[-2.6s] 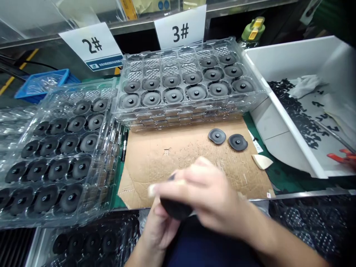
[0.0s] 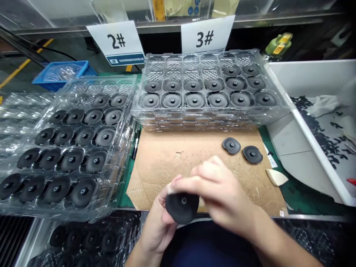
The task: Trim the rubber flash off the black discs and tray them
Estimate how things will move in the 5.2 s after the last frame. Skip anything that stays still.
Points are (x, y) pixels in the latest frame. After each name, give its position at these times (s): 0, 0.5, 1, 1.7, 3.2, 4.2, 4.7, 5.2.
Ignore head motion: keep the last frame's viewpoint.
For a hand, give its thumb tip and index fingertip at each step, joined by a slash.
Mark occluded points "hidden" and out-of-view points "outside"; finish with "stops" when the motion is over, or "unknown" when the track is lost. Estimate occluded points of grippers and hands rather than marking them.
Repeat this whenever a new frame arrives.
black rubber disc: (188, 200) (185, 196) (203, 188) (195, 189) (209, 231) (68, 96) (83, 99) (83, 99)
cream wedge-shaped pad: (172, 188) (201, 178) (193, 193) (205, 182) stops
right hand: (189, 201)/(167, 199) (211, 180)/(201, 175) (240, 232)/(218, 208) (226, 175)/(218, 168) (228, 193)/(220, 192) (174, 153)/(169, 156) (175, 151)/(170, 154) (182, 136)/(179, 136)

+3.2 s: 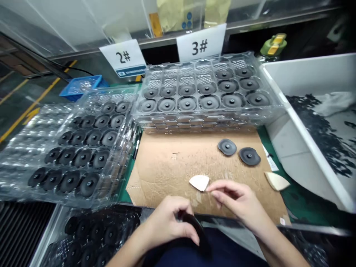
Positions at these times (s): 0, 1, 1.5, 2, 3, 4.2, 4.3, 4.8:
black rubber disc: (193, 227) (83, 106) (95, 108) stops
left hand: (202, 246)/(190, 228) (75, 105)/(73, 107) (77, 129)/(74, 127) unknown
right hand: (212, 191)/(206, 191) (169, 154)/(164, 157) (170, 152)/(165, 155) (176, 138)/(175, 138) (192, 161)/(189, 161) (195, 162)/(189, 163) stops

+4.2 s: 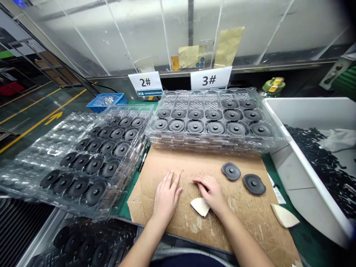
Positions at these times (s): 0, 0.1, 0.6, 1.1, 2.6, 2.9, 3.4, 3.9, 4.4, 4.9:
left hand: (180, 189)/(180, 175) (180, 190)/(179, 176) (179, 187)/(177, 173) (181, 184)/(179, 172) (181, 186)/(179, 173) (181, 183)/(179, 170) (181, 180)/(180, 168) (181, 180)/(180, 167) (181, 185)/(178, 170) (181, 183)/(180, 171)

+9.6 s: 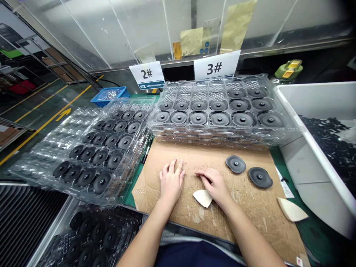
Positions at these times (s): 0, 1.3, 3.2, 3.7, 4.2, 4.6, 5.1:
black rubber disc: hidden hidden hidden hidden hidden (223, 241) (199, 200)

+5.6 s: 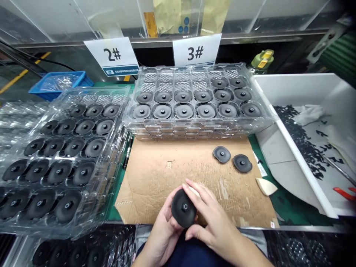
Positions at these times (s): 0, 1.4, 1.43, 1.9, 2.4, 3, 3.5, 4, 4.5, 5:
cream wedge-shaped pad: hidden (185, 219) (190, 227) (212, 208) (183, 222) (203, 190) stops
black rubber disc: (184, 208) (186, 202) (183, 205) (195, 211) (202, 234) (199, 228) (200, 230) (199, 231) (200, 234) (201, 237)
left hand: (178, 218)/(180, 187) (183, 209)/(183, 183) (183, 211)/(182, 183) (192, 220)/(189, 188) (209, 233)/(213, 215) (190, 227)/(204, 202) (190, 231)/(205, 204) (188, 231)/(203, 203) (190, 235)/(205, 205) (188, 242)/(205, 208)
right hand: (186, 230)/(186, 186) (198, 221)/(182, 207) (196, 224)/(180, 213) (219, 217)/(202, 206) (213, 219)/(192, 216) (210, 191)/(201, 179) (210, 192)/(201, 180) stops

